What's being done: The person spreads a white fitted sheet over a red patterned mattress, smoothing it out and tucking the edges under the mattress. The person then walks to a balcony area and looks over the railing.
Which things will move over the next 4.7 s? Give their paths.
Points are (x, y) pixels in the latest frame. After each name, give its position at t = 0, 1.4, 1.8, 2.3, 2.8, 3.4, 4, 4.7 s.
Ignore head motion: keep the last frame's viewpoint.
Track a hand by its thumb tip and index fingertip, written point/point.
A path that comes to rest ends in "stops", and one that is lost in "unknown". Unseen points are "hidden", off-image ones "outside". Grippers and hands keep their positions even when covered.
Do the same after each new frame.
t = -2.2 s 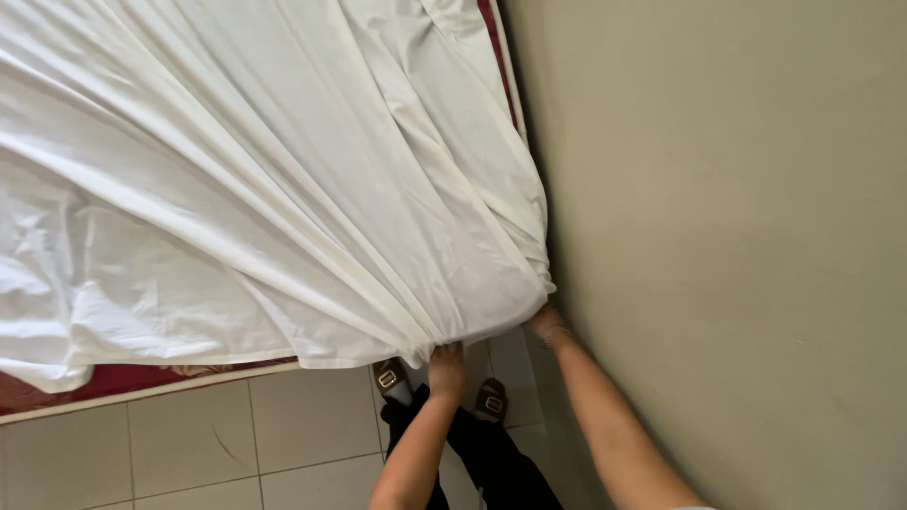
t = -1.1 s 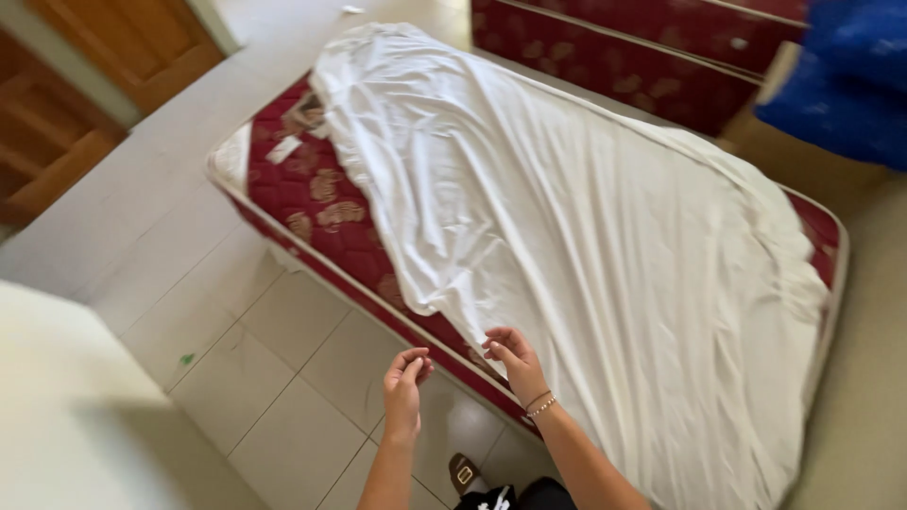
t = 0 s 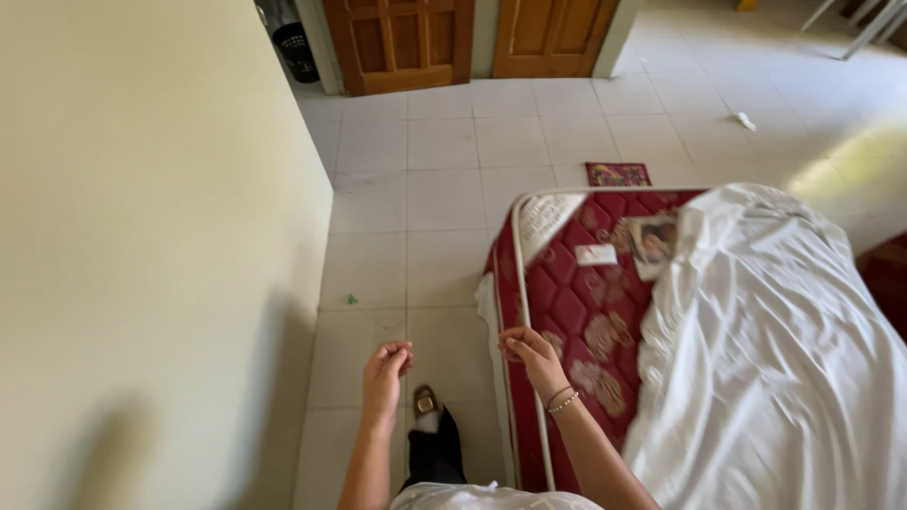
left hand: (402, 350)/(408, 347) (466, 30)/(471, 34) outside (630, 13)/(634, 17) (747, 40)/(749, 45) (903, 37)/(903, 43) outside outside
right hand: (512, 342)/(503, 341) (535, 44)/(529, 46) (562, 25)/(557, 28) (661, 59)/(656, 61) (787, 81)/(783, 81) outside outside outside

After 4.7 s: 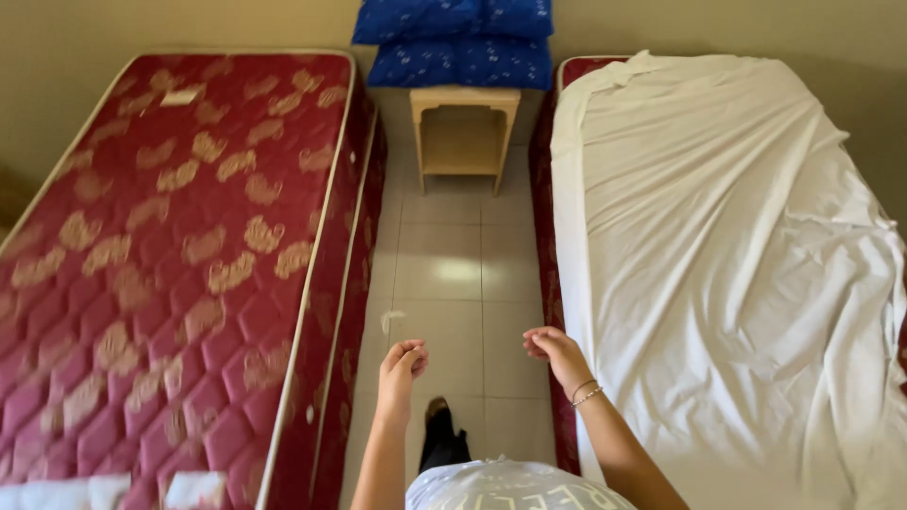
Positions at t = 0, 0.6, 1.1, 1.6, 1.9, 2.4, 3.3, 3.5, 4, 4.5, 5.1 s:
white fitted sheet: (723, 262) (723, 262) (723, 262) (723, 262) (723, 262) (708, 115) (699, 90) (697, 85) (693, 112) (676, 122) (679, 125)
left hand: (417, 349)/(422, 344) (485, 168)/(490, 168) (539, 95)/(544, 97) (563, 43)/(568, 45) (593, 46)/(594, 46) (614, 101)/(609, 102) (582, 78)/(573, 83) (573, 73)/(567, 82) (555, 88)/(549, 97) (544, 100)/(545, 109) (541, 111)/(545, 116)
right hand: (537, 333)/(525, 335) (582, 228)/(571, 230) (619, 123)/(610, 127) (608, 79)/(603, 80) (608, 76)/(605, 76) (609, 113)/(609, 106) (598, 84)/(594, 82) (606, 81)/(604, 81) (591, 64)/(592, 64) (580, 61)/(583, 55) (581, 80)/(588, 70)

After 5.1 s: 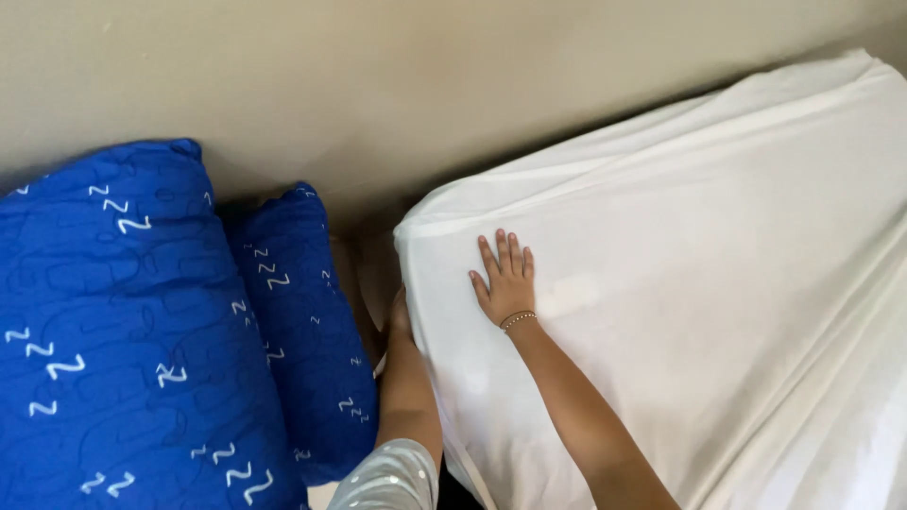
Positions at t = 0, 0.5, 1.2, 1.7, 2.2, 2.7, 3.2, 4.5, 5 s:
white fitted sheet: (694, 312) (715, 350) (703, 409) (719, 484) outside outside outside outside outside
left hand: (410, 273)/(423, 267) (444, 334)/(438, 334) (472, 426)/(459, 411) outside outside outside outside outside outside
right hand: (474, 271)/(484, 235) (519, 329)/(529, 306) (518, 418)/(522, 394) outside/(530, 504) outside outside outside outside outside

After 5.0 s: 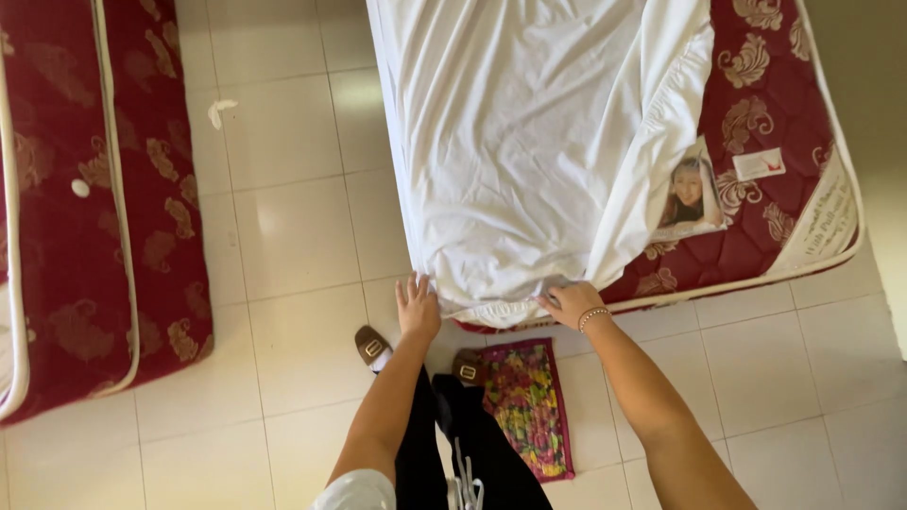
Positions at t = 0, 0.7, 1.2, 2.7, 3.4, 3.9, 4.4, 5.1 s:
white fitted sheet: (531, 135) (551, 182) (615, 134) (581, 46) (637, 53) (721, 45) (765, 80) (703, 146)
left hand: (433, 305)/(431, 298) (468, 449)/(468, 438) (530, 393)/(529, 379) (652, 202)/(624, 184) (770, 218)/(738, 216) (849, 255)/(814, 249) (884, 278)/(854, 262) (821, 289)/(802, 280)
right hand: (538, 296)/(555, 300) (543, 408)/(546, 386) (576, 398)/(582, 367) (778, 275)/(771, 257) (833, 196)/(813, 175) (848, 198)/(820, 193) (878, 222)/(850, 215) (811, 253)/(787, 248)

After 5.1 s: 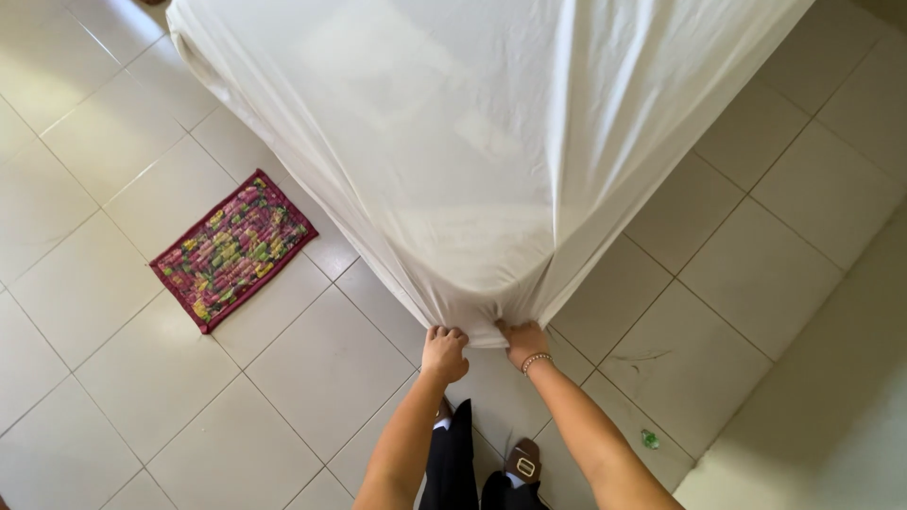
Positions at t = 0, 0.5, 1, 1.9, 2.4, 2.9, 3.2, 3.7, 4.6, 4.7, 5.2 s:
white fitted sheet: (482, 106) outside outside outside outside outside outside outside outside outside outside
left hand: (461, 360)/(462, 340) (454, 353)/(461, 334) (457, 400)/(456, 390) (773, 241)/(777, 244) outside outside outside outside outside outside outside
right hand: (508, 345)/(497, 320) (500, 352)/(489, 333) (492, 366)/(497, 347) (865, 354)/(850, 336) outside outside outside outside outside outside outside

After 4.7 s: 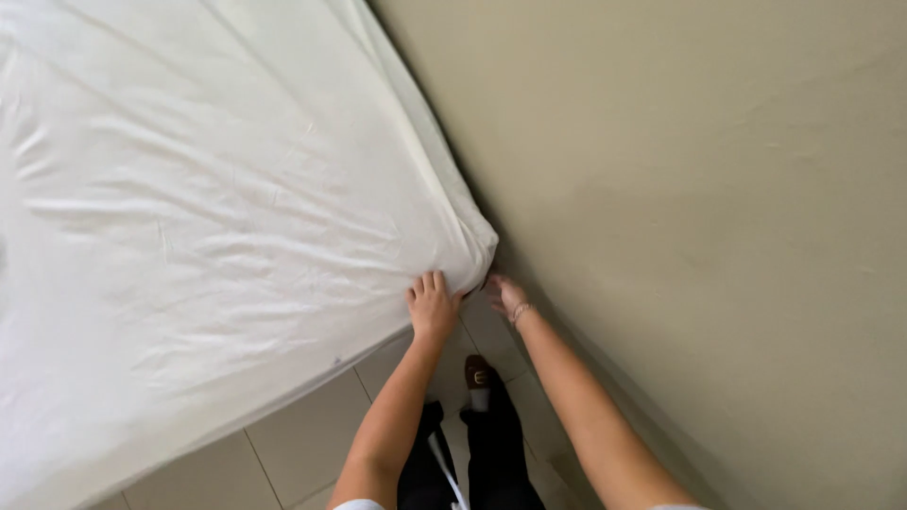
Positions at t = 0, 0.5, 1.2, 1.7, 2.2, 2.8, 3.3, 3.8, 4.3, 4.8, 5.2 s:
white fitted sheet: (213, 227) (227, 227) (193, 238) (136, 297) (179, 323) (186, 310) outside stops
left hand: (460, 288)/(438, 269) (461, 273)/(457, 272) (469, 280)/(465, 284) (344, 367)/(332, 370) (337, 387)/(345, 384) (261, 422)/(268, 402) (279, 415)/(287, 413) outside outside outside outside
right hand: (498, 273)/(489, 273) (488, 236)/(484, 247) (488, 259)/(487, 257) (421, 311)/(422, 302) (421, 320)/(428, 333) (407, 319)/(420, 306) (413, 391)/(416, 365) outside outside outside outside

